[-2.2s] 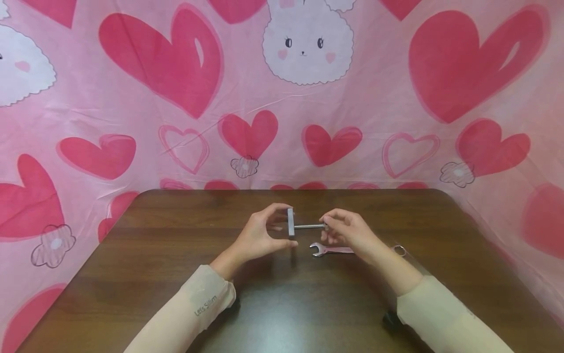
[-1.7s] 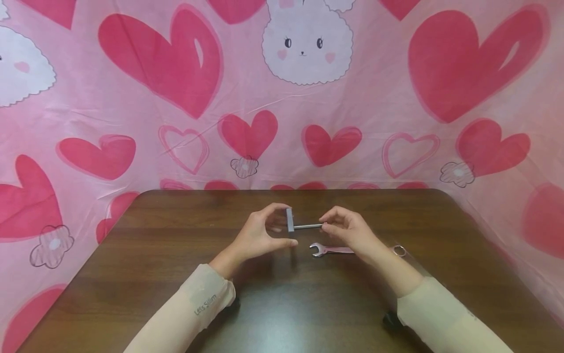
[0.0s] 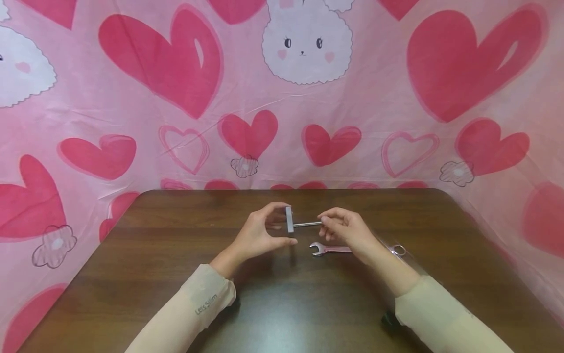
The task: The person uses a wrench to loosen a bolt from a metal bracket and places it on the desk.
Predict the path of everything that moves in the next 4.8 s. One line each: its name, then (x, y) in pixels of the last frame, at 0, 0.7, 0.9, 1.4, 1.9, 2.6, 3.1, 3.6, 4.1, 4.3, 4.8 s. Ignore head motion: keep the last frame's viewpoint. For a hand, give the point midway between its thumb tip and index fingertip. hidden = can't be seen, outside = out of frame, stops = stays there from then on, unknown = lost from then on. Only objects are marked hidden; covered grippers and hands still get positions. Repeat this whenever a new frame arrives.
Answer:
right hand: (320, 222) (321, 225) (322, 224) (321, 226) (320, 225) (322, 227) (323, 224) (322, 226) (323, 227) (324, 228) (322, 233)

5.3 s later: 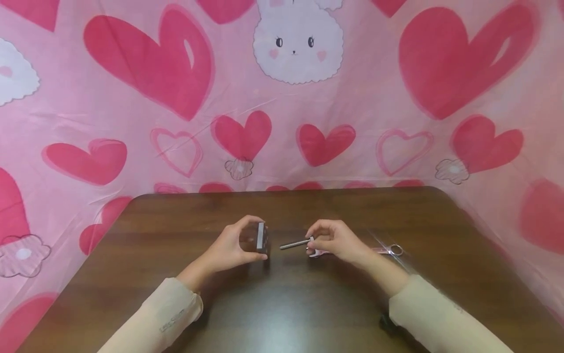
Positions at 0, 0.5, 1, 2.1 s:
square metal bracket with holes: (262, 238) (262, 247) (262, 254) (252, 255)
long silver hex bolt: (297, 243) (288, 254) (287, 260) (287, 266)
left hand: (265, 243) (263, 249) (264, 256) (249, 256)
right hand: (308, 245) (297, 255) (296, 260) (299, 267)

